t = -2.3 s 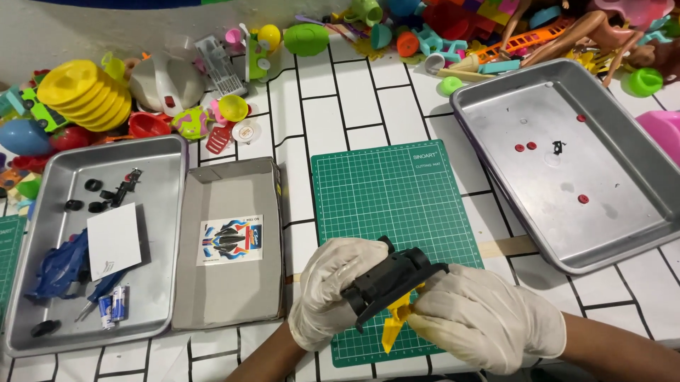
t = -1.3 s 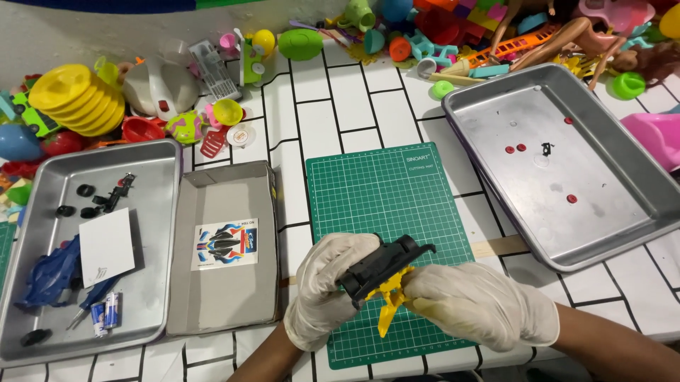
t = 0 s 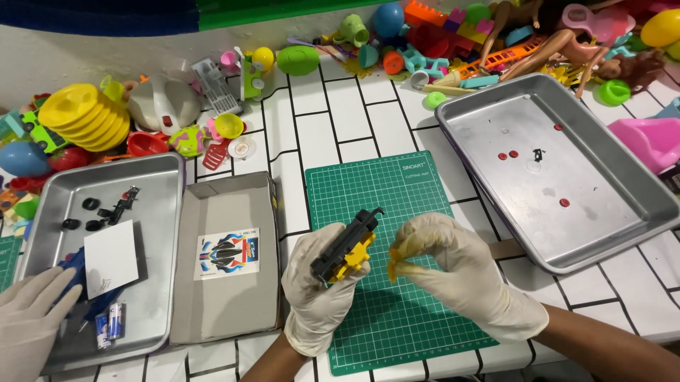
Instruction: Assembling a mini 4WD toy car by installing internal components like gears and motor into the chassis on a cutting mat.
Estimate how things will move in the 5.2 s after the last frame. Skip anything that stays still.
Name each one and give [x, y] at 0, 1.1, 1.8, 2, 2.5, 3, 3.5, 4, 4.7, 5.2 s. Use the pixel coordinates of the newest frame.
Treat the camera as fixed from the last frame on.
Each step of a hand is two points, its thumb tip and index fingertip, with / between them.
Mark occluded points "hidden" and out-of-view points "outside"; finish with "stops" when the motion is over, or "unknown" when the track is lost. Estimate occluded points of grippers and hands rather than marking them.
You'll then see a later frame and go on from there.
black and yellow toy car: [346, 250] [360, 250] [362, 249] [363, 255] [356, 247] [349, 242] stops
yellow rear spoiler: [394, 263] [397, 248] [400, 248] [405, 257] [393, 245] [393, 240] [408, 232] [414, 256] [380, 244] [377, 244]
left hand: [366, 259]/[329, 239] [378, 264]/[336, 234] [380, 267]/[345, 234] [373, 270]/[350, 235] [371, 261]/[338, 233] [365, 253]/[337, 233] [366, 252]/[336, 230] [365, 253]/[341, 233] [365, 253]/[340, 229] [363, 250]/[340, 225]
right hand: [397, 268]/[404, 257] [408, 261]/[391, 231] [406, 255]/[399, 225] [412, 249]/[413, 242] [404, 257]/[392, 241] [400, 256]/[384, 230] [404, 239]/[420, 242] [416, 239]/[413, 251] [392, 246]/[383, 235] [378, 260]/[379, 230]

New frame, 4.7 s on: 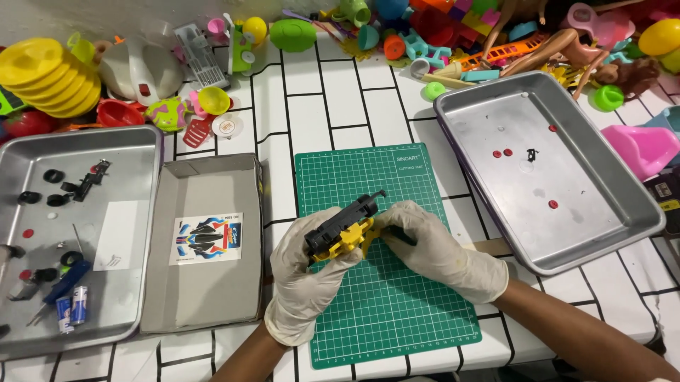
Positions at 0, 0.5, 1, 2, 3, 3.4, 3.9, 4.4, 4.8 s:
right hand: [383, 238]/[375, 226] [368, 252]/[371, 221] [384, 245]/[372, 215] [374, 243]/[360, 219] [378, 242]/[360, 216] [380, 242]/[367, 216] [379, 242]/[366, 212] [365, 238]/[365, 228] [366, 247]/[351, 223]

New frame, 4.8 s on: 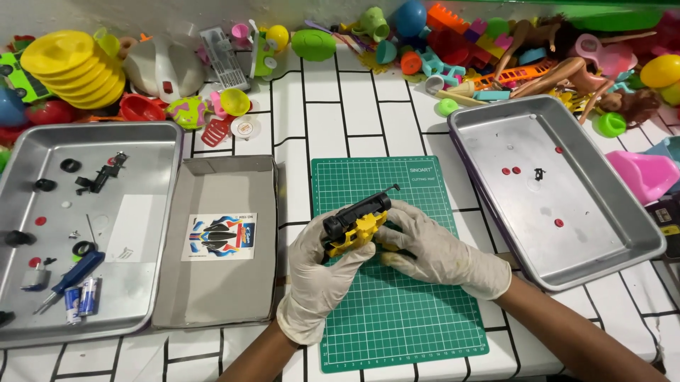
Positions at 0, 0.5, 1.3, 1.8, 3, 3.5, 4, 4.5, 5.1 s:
black and yellow toy car: [356, 225] [356, 224] [352, 224] [354, 223] [349, 219] [367, 243] [368, 247] [372, 252] [375, 263]
yellow rear spoiler: [384, 255] [382, 243] hidden hidden [391, 233] [395, 255] [388, 269] [389, 277] [397, 286]
left hand: [372, 246]/[350, 216] [373, 246]/[351, 215] [369, 243]/[347, 219] [375, 243]/[349, 215] [375, 239]/[354, 212] [381, 265]/[364, 226] [381, 269]/[366, 233] [384, 267]/[368, 241] [388, 273]/[373, 250]
right hand: [380, 253]/[366, 229] [381, 248]/[371, 223] [370, 249]/[356, 223] [364, 252]/[362, 229] [408, 227]/[396, 229] [403, 257]/[410, 252] [404, 259]/[409, 261] [405, 269]/[403, 269] [398, 275]/[417, 235]

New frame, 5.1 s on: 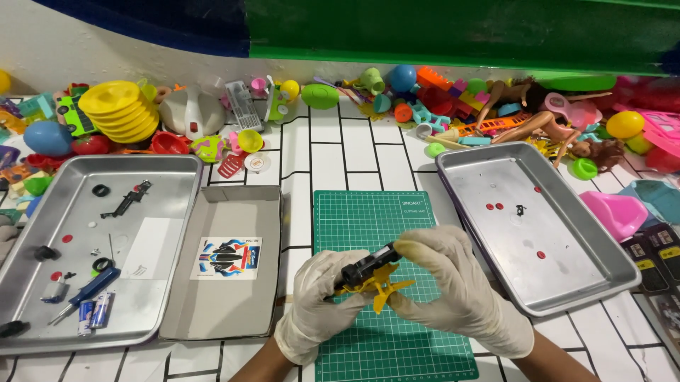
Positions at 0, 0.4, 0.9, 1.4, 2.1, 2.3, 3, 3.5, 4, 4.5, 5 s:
black and yellow toy car: [367, 273] [369, 282] [366, 281] [358, 272] [363, 264] [361, 267] [362, 287] [363, 280] [361, 277] [347, 261] [346, 261]
yellow rear spoiler: [386, 294] [390, 299] [388, 298] [378, 289] [377, 285] [379, 288] [382, 303] [384, 296] [379, 289] [363, 279] [364, 283]
left hand: [378, 284]/[365, 262] [379, 293]/[367, 258] [382, 294]/[365, 261] [376, 290]/[366, 259] [372, 280]/[361, 254] [372, 279]/[359, 254] [376, 295]/[362, 264] [376, 290]/[362, 263] [370, 290]/[359, 265] [357, 276]/[340, 247] [360, 267]/[341, 244]
right hand: [388, 286]/[401, 245] [389, 297]/[375, 254] [392, 294]/[372, 259] [385, 291]/[390, 282] [388, 276]/[386, 278] [383, 280]/[384, 265] [381, 307]/[361, 261] [388, 304]/[363, 251] [374, 295]/[359, 253] [372, 271]/[368, 260] [373, 267]/[370, 266]

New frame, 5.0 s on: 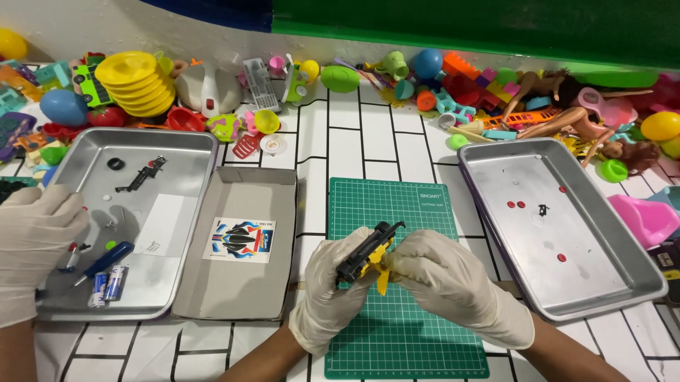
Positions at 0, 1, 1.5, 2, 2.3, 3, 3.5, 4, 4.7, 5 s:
black and yellow toy car: [365, 254] [360, 241] [357, 237] [373, 246] [379, 241] [377, 251] [376, 256] [381, 262] [379, 264] [373, 250]
yellow rear spoiler: [384, 278] [372, 252] [363, 245] [379, 255] [384, 252] [391, 266] [394, 272] [398, 282] [400, 282] [392, 263]
small black plastic clip: [543, 210] [543, 210] [543, 210] [546, 206] [540, 198] hidden hidden hidden [394, 237] [401, 222]
left hand: [378, 261]/[360, 236] [361, 264]/[362, 217] [379, 255]/[355, 232] [382, 267]/[359, 230] [382, 263]/[367, 225] [387, 267]/[379, 236] [393, 272]/[379, 239] [393, 281]/[382, 241] [392, 283]/[383, 242] [384, 270]/[374, 231]
right hand: [393, 262]/[391, 261] [388, 246]/[380, 240] [433, 242]/[432, 219] [546, 211]/[543, 208] [550, 202]/[539, 190] [399, 257]/[398, 240] [399, 253]/[400, 239] [403, 262]/[401, 213] [409, 251]/[403, 248] [420, 232]/[416, 208]

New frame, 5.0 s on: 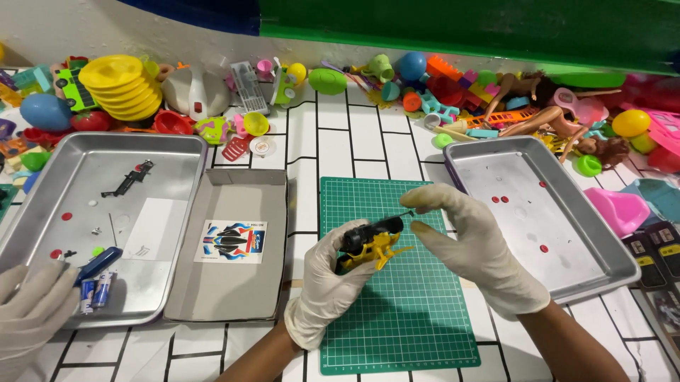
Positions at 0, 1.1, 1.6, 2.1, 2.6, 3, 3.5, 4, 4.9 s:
yellow rear spoiler: [387, 256] [379, 252] [381, 247] [380, 257] [386, 265] [388, 267] [381, 271] [386, 217] [382, 220]
small black plastic clip: [393, 216] [403, 193] hidden hidden hidden hidden hidden hidden hidden
left hand: [379, 262]/[368, 226] [371, 254]/[358, 226] [370, 248]/[356, 227] [370, 244]/[354, 227] [377, 249]/[364, 234] [381, 259]/[360, 223] [376, 266]/[361, 226] [385, 241]/[342, 197] [403, 256]/[356, 209]
right hand: [412, 225]/[407, 201] [404, 195]/[402, 190] [406, 195]/[403, 180] [380, 238]/[377, 230] [382, 245]/[387, 222] [394, 252]/[393, 209] [390, 245]/[375, 219] [506, 204]/[498, 195] [474, 240]/[469, 219]

